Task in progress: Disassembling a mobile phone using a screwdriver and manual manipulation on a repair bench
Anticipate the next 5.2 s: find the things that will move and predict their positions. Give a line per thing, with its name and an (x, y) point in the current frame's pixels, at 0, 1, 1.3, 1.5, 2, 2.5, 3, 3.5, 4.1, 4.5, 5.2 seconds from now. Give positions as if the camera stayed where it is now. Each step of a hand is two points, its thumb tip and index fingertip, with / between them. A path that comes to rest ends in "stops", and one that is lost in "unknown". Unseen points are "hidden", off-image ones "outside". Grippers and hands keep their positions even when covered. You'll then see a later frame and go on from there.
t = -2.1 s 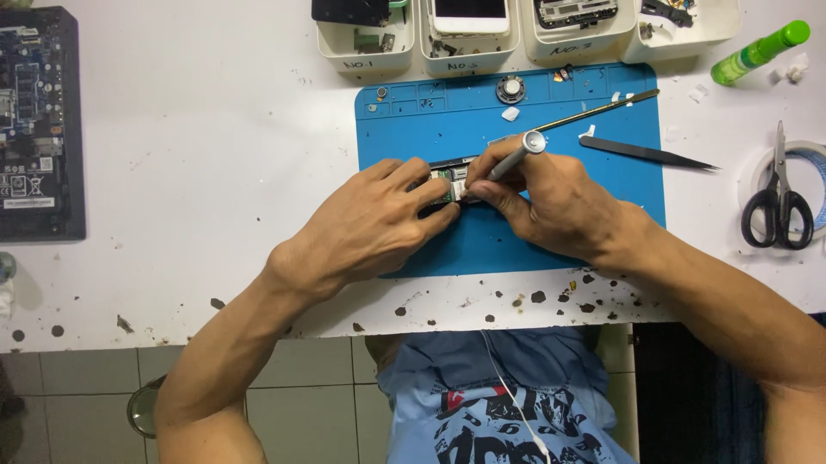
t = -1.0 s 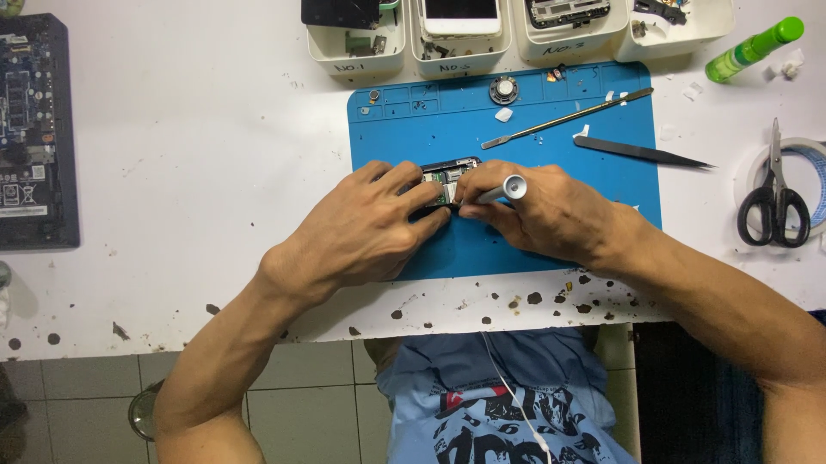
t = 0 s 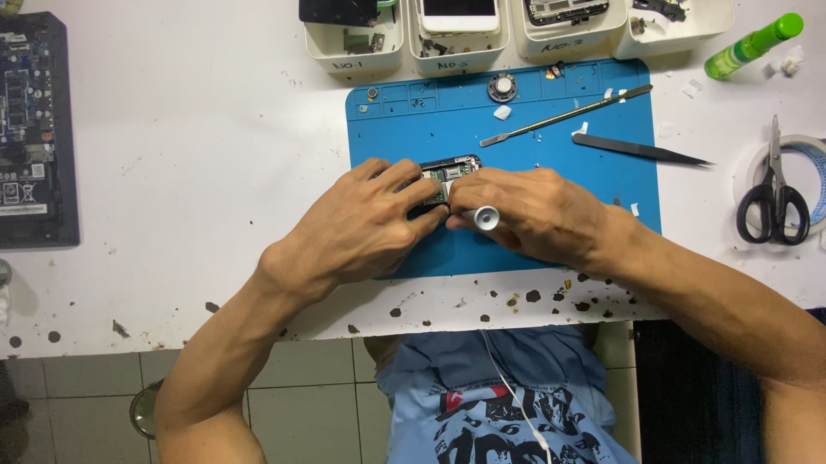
black keypad mobile phone: (438, 184) (440, 185) (437, 190) (437, 190) (438, 189) (458, 183) (489, 192) (482, 201) (467, 181) (446, 167) (471, 174)
silver precision screwdriver: (471, 215) (505, 155) (547, 117) (540, 129) (535, 216) hidden hidden hidden hidden (547, 224) hidden
small ring-shaped navigation button: hidden hidden hidden hidden hidden hidden hidden hidden (557, 185) (557, 185) (476, 191)
left hand: (427, 218)/(429, 211) (439, 211)/(447, 186) (441, 173)/(440, 168) (403, 114)/(403, 100) (410, 226)/(423, 161) (426, 187)/(445, 170) (467, 192)/(490, 174) (469, 202)/(487, 185) (434, 154)/(432, 109) (412, 129)/(426, 109) (449, 166)/(454, 128)
right hand: (457, 223)/(455, 201) (474, 184)/(474, 167) (516, 133)/(521, 115) (519, 160)/(513, 141) (539, 242)/(562, 219) (471, 195)/(469, 171) (488, 198)/(492, 169) (488, 200)/(484, 184) (493, 180)/(474, 161) (570, 187)/(553, 167) (489, 193)/(478, 191)

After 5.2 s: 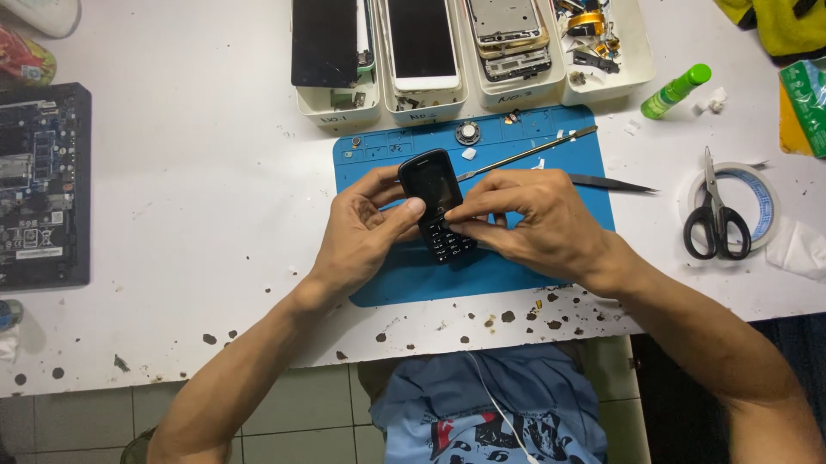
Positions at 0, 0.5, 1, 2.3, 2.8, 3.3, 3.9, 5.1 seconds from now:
black keypad mobile phone: (438, 206) (436, 201) (439, 201) (434, 208) (435, 214) (423, 218) (426, 215) (435, 204)
small ring-shaped navigation button: (445, 220) (440, 213) (444, 213) hidden hidden (431, 237) (430, 236) (440, 224)
left hand: (421, 200)/(424, 168) (420, 197)/(422, 165) (424, 201)/(423, 164) (415, 200)/(416, 160) (422, 205)/(422, 179) (410, 191)/(411, 186) (414, 187)/(421, 175) (423, 230)/(420, 144)
right hand: (456, 222)/(446, 220) (457, 220)/(443, 215) (455, 213)/(445, 209) (443, 229)/(431, 199) (441, 237)/(435, 213) (437, 237)/(423, 215) (438, 233)/(422, 208) (446, 231)/(438, 199)

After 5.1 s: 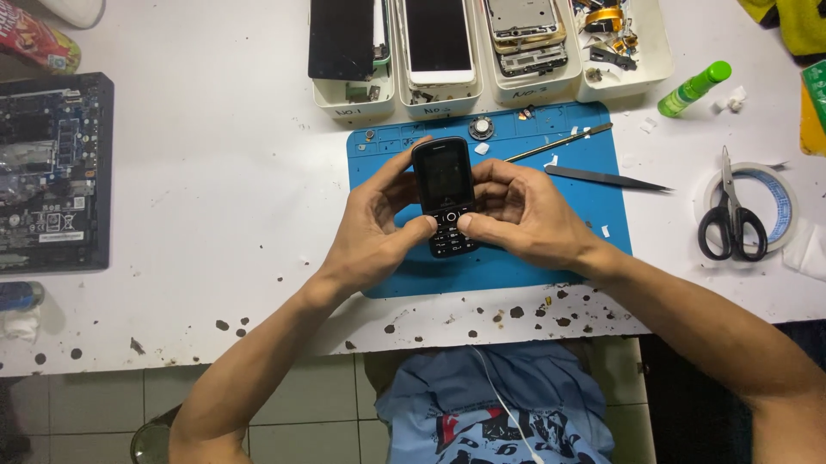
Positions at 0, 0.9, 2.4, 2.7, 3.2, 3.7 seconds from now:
black keypad mobile phone: (447, 197) (454, 199) (474, 220) stops
silver precision screwdriver: hidden hidden (573, 234) (465, 240) (402, 228) (405, 230)
small ring-shaped navigation button: (450, 217) hidden (475, 231) stops
left hand: (434, 222)/(432, 137) (438, 220)/(436, 137) (460, 233)/(455, 163) (437, 223)/(445, 177) (414, 273)/(394, 246) (428, 284)/(411, 243)
right hand: (456, 224)/(449, 193) (449, 222)/(443, 189) (590, 244)/(573, 219) (489, 241)/(460, 248) (447, 222)/(413, 227) (540, 157)/(534, 158)

